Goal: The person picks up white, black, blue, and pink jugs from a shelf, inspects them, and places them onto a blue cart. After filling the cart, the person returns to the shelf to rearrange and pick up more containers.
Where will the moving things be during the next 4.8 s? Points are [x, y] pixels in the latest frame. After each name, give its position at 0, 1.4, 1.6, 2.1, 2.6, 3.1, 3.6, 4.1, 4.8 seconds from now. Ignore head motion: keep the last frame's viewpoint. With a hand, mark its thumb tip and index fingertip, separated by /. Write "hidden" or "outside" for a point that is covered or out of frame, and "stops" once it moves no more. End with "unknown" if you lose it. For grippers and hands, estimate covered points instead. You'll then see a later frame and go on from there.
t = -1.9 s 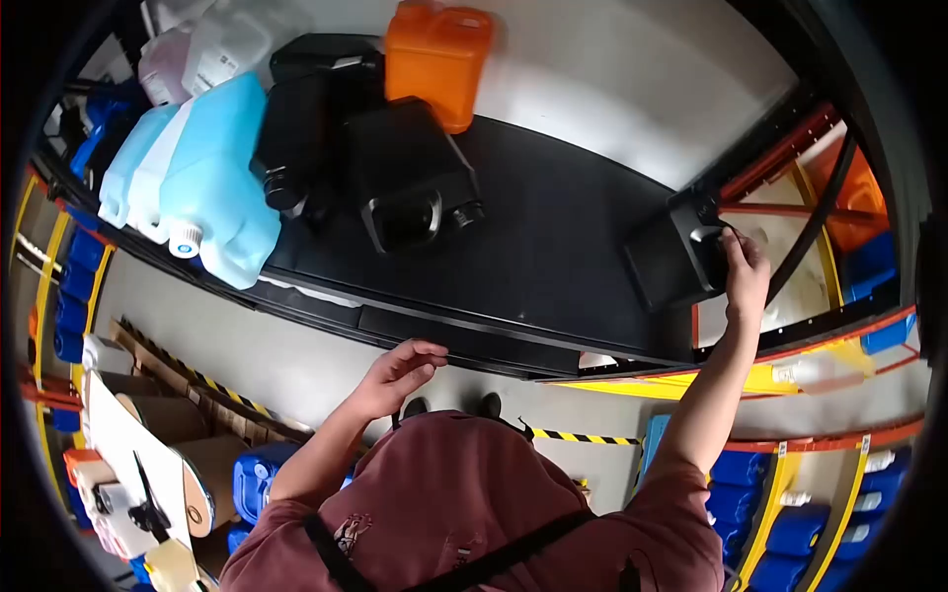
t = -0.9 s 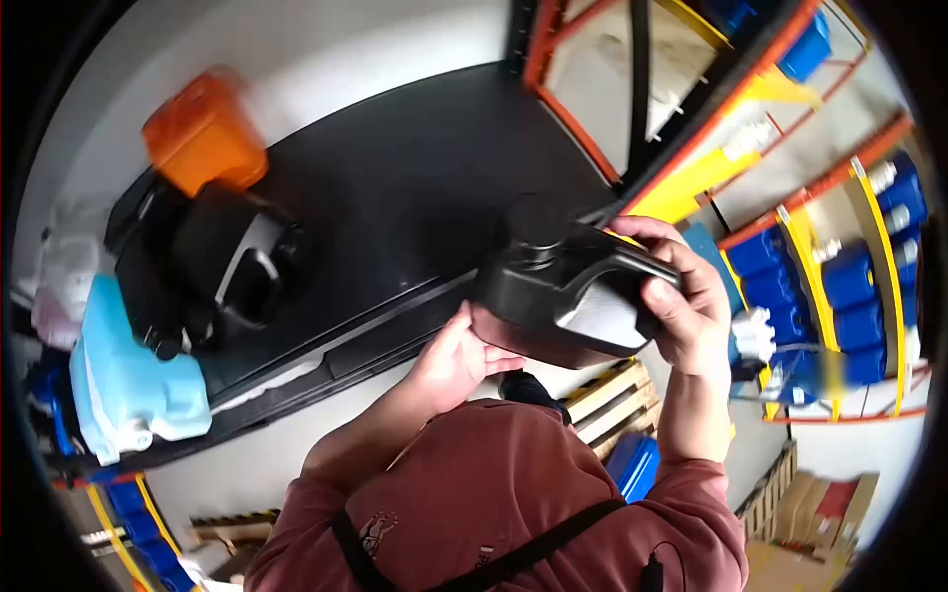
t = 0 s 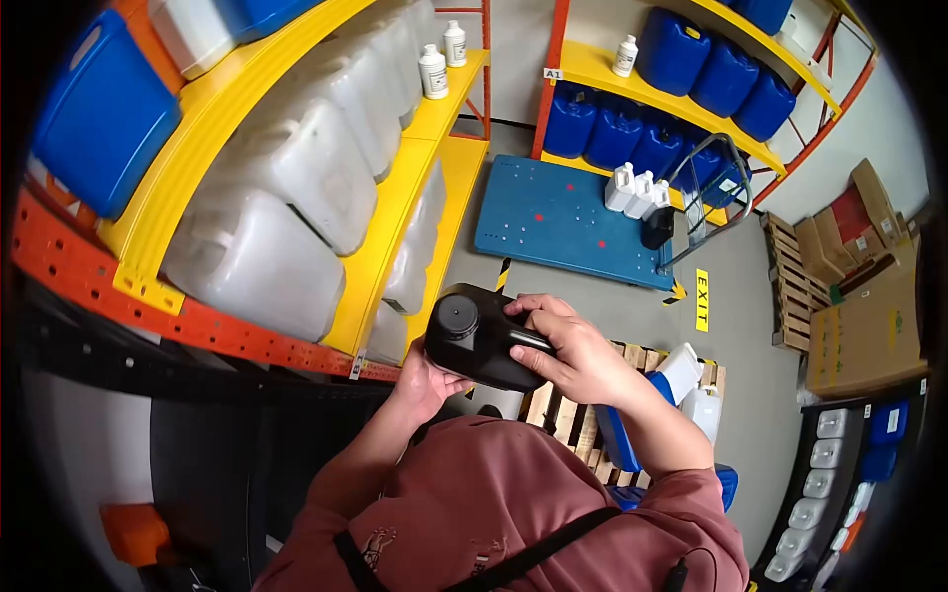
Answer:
black plastic jug: [486, 337] [635, 175] [648, 192] [643, 218] [644, 221] [641, 220] [641, 220] hidden hidden
left hand: [420, 330]/[462, 336] [624, 152]/[626, 168] [641, 162]/[638, 177] [596, 192]/[590, 200] [595, 190]/[589, 197] [573, 171]/[566, 179] [488, 191]/[483, 198] [499, 273]/[495, 285] [484, 427]/[487, 433]
right hand: [517, 357]/[533, 344] [652, 167]/[655, 169] [654, 189]/[659, 193] [646, 216]/[649, 219] [645, 220]/[649, 223] [658, 250]/[659, 251] [641, 231]/[640, 231] [593, 174]/[595, 178] [422, 308]/[413, 312]

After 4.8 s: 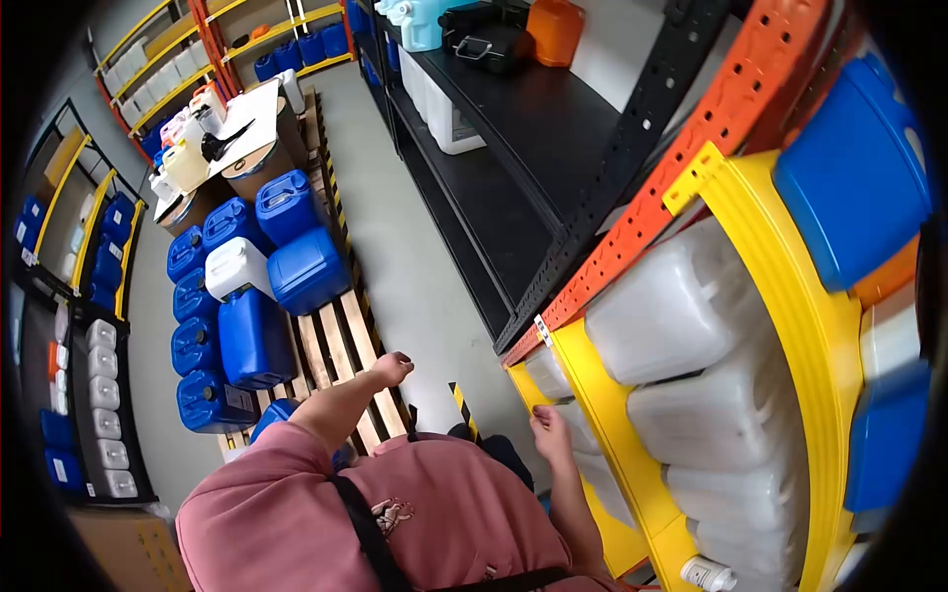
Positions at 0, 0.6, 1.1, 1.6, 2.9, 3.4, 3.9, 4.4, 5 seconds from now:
black plastic jug: [493, 46] [493, 46] [493, 46] [493, 46] [599, 74] [612, 73] stops
black plastic jug: [467, 24] [467, 24] [467, 24] [467, 24] [534, 40] [546, 30] stops
black plastic jug: hidden [512, 12] [512, 12] [512, 12] [512, 12] [508, 14] [528, 25] [518, 21] [495, 18]
light blue jug: [425, 21] [425, 21] [425, 21] [425, 21] [425, 21] [425, 21] [435, 11] outside outside
left hand: [411, 368]/[407, 365] [391, 278]/[389, 282] [432, 59]/[430, 50] [445, 36]/[442, 35] [514, 11]/[527, 12] [402, 41]/[392, 29] [410, 25]/[409, 22] outside outside
right hand: [533, 418]/[537, 409] [469, 224]/[465, 214] [474, 92]/[476, 92] [483, 52]/[478, 54] [592, 22]/[612, 35] [482, 12]/[508, 12] [504, 29]/[528, 30] [499, 15]/[518, 10] outside

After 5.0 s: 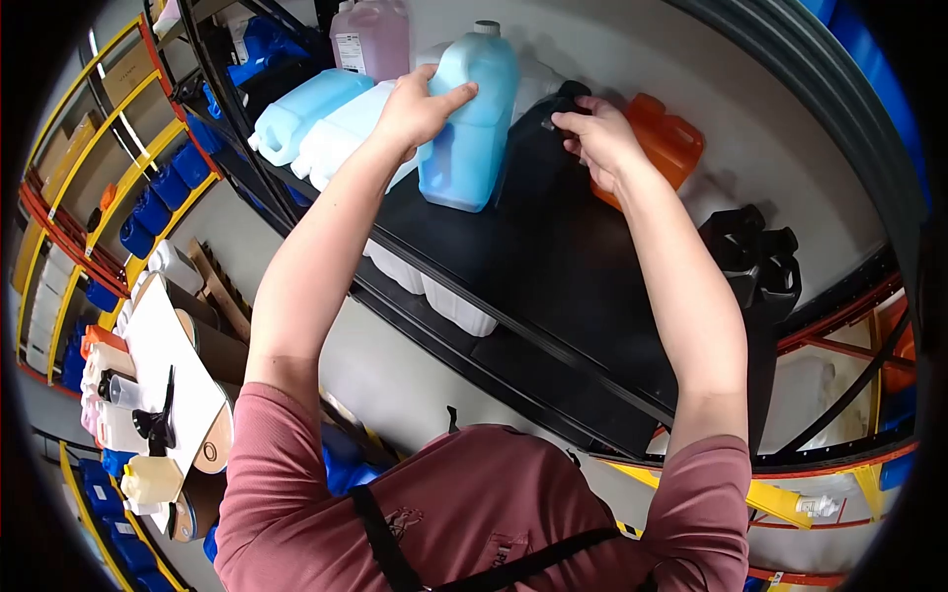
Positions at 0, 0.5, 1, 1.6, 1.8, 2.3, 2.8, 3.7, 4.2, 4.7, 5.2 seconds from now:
black plastic jug: [545, 148] [595, 179] [641, 192] hidden hidden hidden hidden hidden hidden hidden hidden
light blue jug: [468, 121] [527, 154] [575, 173] [576, 153] stops
translucent white jug: [344, 141] [344, 141] [344, 141] [344, 141] [342, 135] [307, 105] [311, 89] [375, 89] stops
white jug with barcode label: [533, 77] [533, 77] [533, 77] [533, 77] [480, 87] [485, 92] [433, 74] [417, 109] [421, 116] [418, 112] [452, 110]
light blue jug: [308, 112] [308, 112] [308, 112] [308, 112] [308, 112] [308, 112] [308, 112] [308, 112] [299, 115] [289, 89] [331, 72]
left hand: [474, 87]/[442, 81] [537, 118]/[518, 106] [552, 183]/[520, 127] [323, 185]/[338, 196] [320, 174]/[338, 177] [272, 99]/[292, 107] [297, 58]/[303, 77] [326, 96]/[331, 84] [271, 152]/[282, 163] [253, 82]/[267, 88] [326, 46]/[337, 55]
right hand: [554, 113]/[563, 104] [606, 159]/[628, 127] [656, 195]/[690, 153] [447, 103]/[482, 74] [505, 111]/[541, 107] [522, 123]/[544, 123] [435, 46]/[456, 46] [417, 62]/[474, 49] [415, 81]/[468, 62] [413, 81]/[438, 65] [447, 83]/[469, 78]

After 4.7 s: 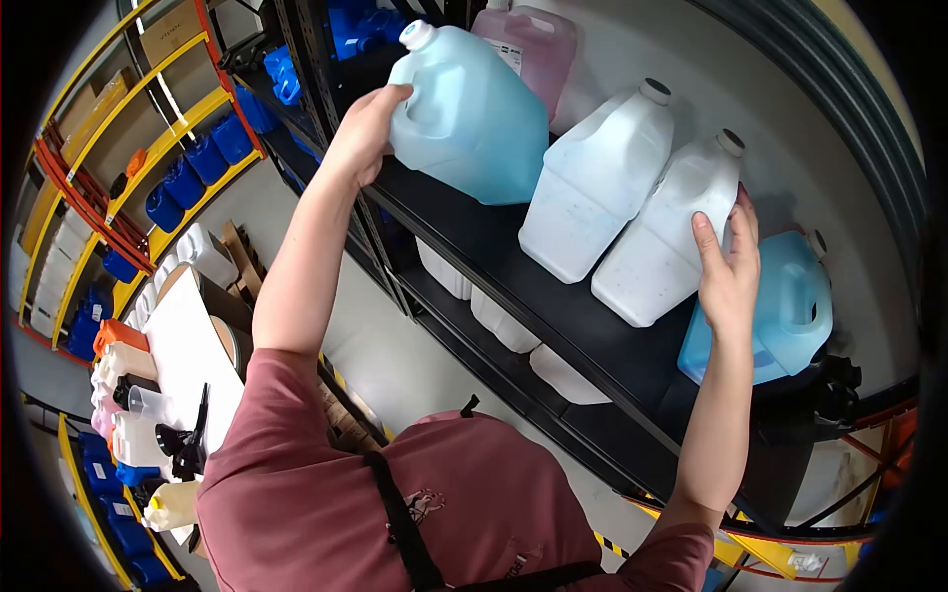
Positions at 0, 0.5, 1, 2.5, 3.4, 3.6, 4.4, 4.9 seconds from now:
light blue jug: [770, 311] [770, 311] [770, 311] [770, 311] [756, 304] [752, 300] [769, 311] [774, 349]
white jug with barcode label: [670, 237] [703, 251] [713, 255] [683, 233] stops
light blue jug: [467, 118] [563, 128] [584, 118] [584, 118] [520, 122] [505, 123] stops
pink jug: [529, 52] [529, 52] [519, 57] [474, 87] [516, 56] [512, 72] stops
left hand: [412, 89]/[417, 99] [558, 82]/[547, 92] [569, 40]/[551, 69] [482, 27]/[467, 29] [535, 96]/[516, 73] [600, 229]/[630, 169] [606, 386]/[621, 377] [574, 413]/[586, 408]
right hand: [698, 216]/[713, 196] [736, 242]/[739, 229] [734, 249]/[755, 238] [699, 224]/[724, 221] [793, 297]/[798, 294] [781, 288]/[790, 285] [791, 343]/[812, 331] [812, 396]/[821, 372]

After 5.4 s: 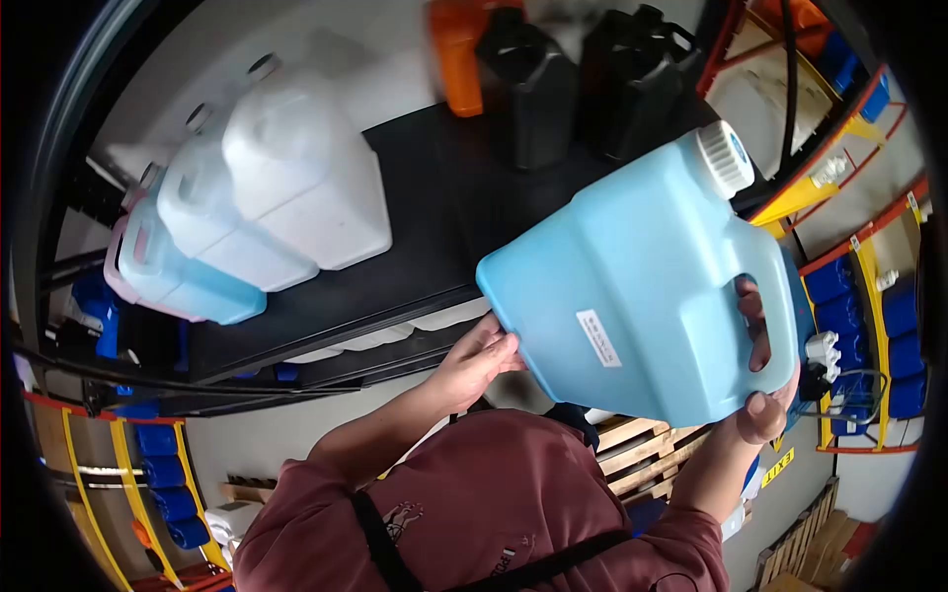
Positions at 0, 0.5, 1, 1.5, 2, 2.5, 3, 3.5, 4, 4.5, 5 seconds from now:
light blue jug: [637, 289] [786, 342] [808, 335] [831, 314] [844, 283] [848, 302] [817, 351] [812, 357] stops
left hand: [512, 336]/[529, 313] [737, 303]/[727, 311] [799, 277]/[792, 306] [831, 272]/[825, 297] [845, 249]/[841, 267] [852, 281]/[842, 292] [826, 275]/[818, 279] [824, 288]/[817, 289] [818, 284]/[812, 286] [776, 265]/[769, 268] [764, 302]/[753, 309]
right hand: [747, 402]/[747, 356] [852, 403]/[835, 387] [845, 367]/[846, 357] [864, 323]/[862, 329] [873, 295]/[870, 296] [861, 304]/[860, 309] [828, 347]/[826, 353] [824, 354]/[822, 360] [824, 360]/[825, 366] [821, 315]/[820, 316] [812, 250]/[804, 243]

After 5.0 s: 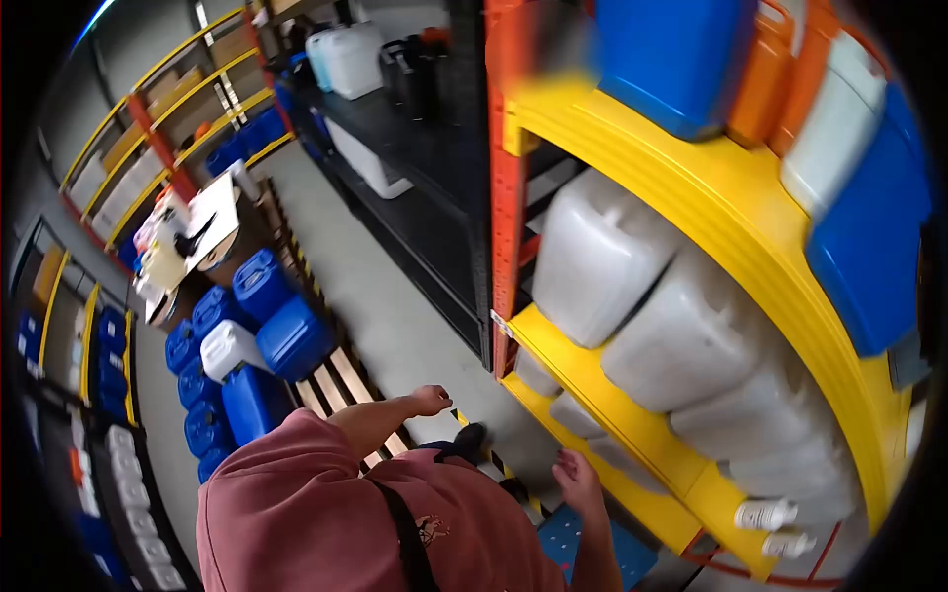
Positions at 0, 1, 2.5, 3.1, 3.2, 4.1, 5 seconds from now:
white jug with barcode label: [355, 59] [355, 59] [355, 60] [351, 72] [351, 75] [335, 230] [379, 467]
left hand: [451, 403]/[445, 400] [319, 288]/[318, 293] [321, 43]/[326, 45] [312, 53]/[309, 43] [309, 58]/[304, 47] [350, 169]/[349, 206] [446, 458]/[424, 470]
right hand: [553, 467]/[561, 451] [351, 185]/[352, 172] [332, 41]/[341, 40] [323, 48]/[335, 45] [322, 48]/[334, 46] [249, 200]/[262, 201] [303, 454]/[310, 472]

